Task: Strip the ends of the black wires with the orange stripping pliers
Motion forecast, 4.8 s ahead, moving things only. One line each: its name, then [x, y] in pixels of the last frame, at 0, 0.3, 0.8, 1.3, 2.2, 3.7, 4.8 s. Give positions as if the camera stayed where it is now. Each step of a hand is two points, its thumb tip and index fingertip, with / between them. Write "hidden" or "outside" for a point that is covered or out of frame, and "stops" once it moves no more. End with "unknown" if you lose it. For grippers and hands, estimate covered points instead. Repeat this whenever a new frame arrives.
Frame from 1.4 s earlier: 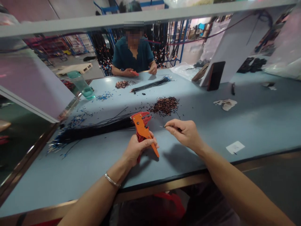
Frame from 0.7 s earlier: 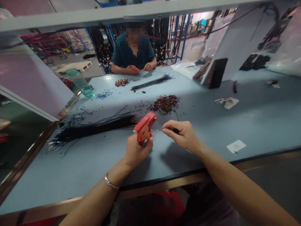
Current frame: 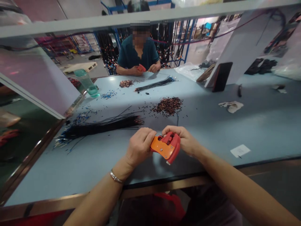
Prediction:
orange and red stripping pliers: [161, 148] [161, 153] [161, 154] [161, 154] [148, 130] [140, 127] [125, 124]
single black wire: [177, 127] [173, 128] [172, 130] [173, 130] [175, 127] [183, 129] [170, 127]
left hand: [155, 139]/[158, 135] [153, 139]/[157, 137] [153, 140]/[157, 137] [152, 140]/[156, 141] [151, 134]/[150, 135] [149, 136]/[150, 134] [133, 126]/[133, 124]
right hand: [163, 138]/[165, 140] [164, 142]/[167, 144] [163, 148]/[166, 149] [164, 147]/[166, 149] [162, 138]/[163, 139] [172, 127]/[170, 128] [162, 134]/[159, 137]

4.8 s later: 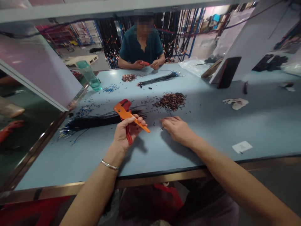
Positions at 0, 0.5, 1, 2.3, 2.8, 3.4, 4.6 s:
orange and red stripping pliers: [128, 117] [130, 118] [130, 119] [150, 127] [157, 130] [153, 124] [155, 127]
single black wire: [173, 122] [171, 119] [170, 121] [186, 122] [188, 123] [189, 124] [189, 121]
left hand: [136, 119]/[136, 117] [136, 120]/[137, 118] [137, 120]/[138, 118] [159, 137]/[159, 136] [166, 143]/[166, 143] [164, 137]/[161, 136] [165, 141]/[162, 142]
right hand: [165, 128]/[162, 131] [164, 128]/[161, 131] [164, 129]/[162, 133] [177, 118]/[174, 120] [180, 119]/[177, 121] [181, 119]/[180, 123] [177, 118]/[178, 122]

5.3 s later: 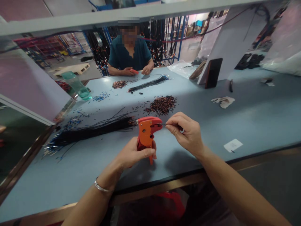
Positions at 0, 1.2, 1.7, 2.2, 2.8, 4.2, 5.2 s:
orange and red stripping pliers: [146, 136] [149, 137] [149, 138] [149, 138] [149, 137] [149, 135] [139, 132]
left hand: [157, 151]/[154, 151] [160, 153]/[157, 152] [161, 153]/[157, 153] [163, 151]/[156, 157] [163, 150]/[157, 158] [162, 144]/[156, 151] [152, 140]/[150, 142]

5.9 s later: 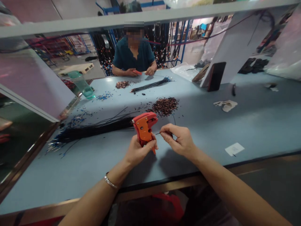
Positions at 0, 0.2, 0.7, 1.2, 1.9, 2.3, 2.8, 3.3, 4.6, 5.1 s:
orange and red stripping pliers: [145, 131] [146, 132] [157, 151] [154, 150] [154, 151] [149, 137] [146, 132] [146, 132] [155, 150] [153, 152]
left hand: [158, 140]/[155, 140] [154, 140]/[154, 141] [149, 139]/[155, 135] [145, 139]/[150, 134] [147, 140]/[151, 134] [157, 143]/[158, 142] [160, 141]/[159, 137] [159, 141]/[160, 135] [151, 140]/[156, 132] [147, 138]/[152, 131]
right hand: [164, 133]/[162, 136] [165, 131]/[164, 133] [159, 139]/[161, 140] [158, 143]/[159, 143] [158, 144]/[160, 144] [161, 136]/[160, 139] [165, 134]/[162, 137] [167, 131]/[166, 135] [161, 141]/[161, 141] [160, 145]/[159, 144]

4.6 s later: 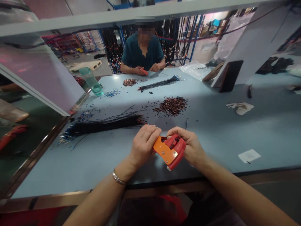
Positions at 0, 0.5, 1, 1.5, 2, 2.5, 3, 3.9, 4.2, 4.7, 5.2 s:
orange and red stripping pliers: [162, 149] [160, 151] [160, 152] [160, 152] [161, 151] [160, 148] [157, 140] [137, 124] [132, 123] [120, 123] [120, 125]
single black wire: [183, 131] [178, 132] [180, 133] [180, 133] [179, 134] [180, 134] [180, 133] [183, 131] [186, 130] [179, 136] [177, 133]
left hand: [158, 139]/[164, 132] [154, 137]/[160, 130] [154, 137]/[159, 129] [155, 136]/[159, 135] [156, 136]/[158, 137] [157, 136]/[155, 142] [155, 138]/[153, 141] [145, 125]/[146, 123] [135, 120]/[144, 119] [120, 120]/[125, 117] [123, 121]/[126, 118]
right hand: [168, 141]/[169, 141] [168, 144]/[166, 144] [170, 146]/[165, 146] [169, 145]/[164, 147] [168, 146]/[165, 147] [166, 146]/[166, 149] [161, 141]/[164, 145] [171, 129]/[170, 132] [173, 127]/[172, 130] [168, 135]/[166, 138] [162, 132]/[162, 134]

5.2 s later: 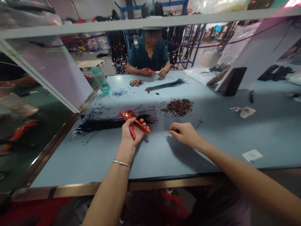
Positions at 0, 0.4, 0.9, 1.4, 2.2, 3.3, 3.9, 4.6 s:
orange and red stripping pliers: [133, 122] [133, 123] [134, 124] [134, 124] [135, 125] [138, 122] [137, 123] [140, 123]
single black wire: [185, 131] [175, 126] [174, 125] [176, 124] [183, 121] [188, 123] [187, 120] [192, 125]
left hand: [136, 118]/[138, 115] [136, 119]/[138, 116] [137, 120]/[138, 117] [137, 121]/[138, 117] [138, 121]/[139, 118] [142, 121]/[145, 117] [141, 122]/[143, 118] [144, 123]/[146, 119]
right hand: [171, 130]/[170, 132] [160, 124]/[160, 125] [160, 123]/[160, 124] [162, 122]/[162, 123] [168, 118]/[168, 119] [173, 121]/[172, 121] [170, 115]/[170, 115] [175, 119]/[174, 119]

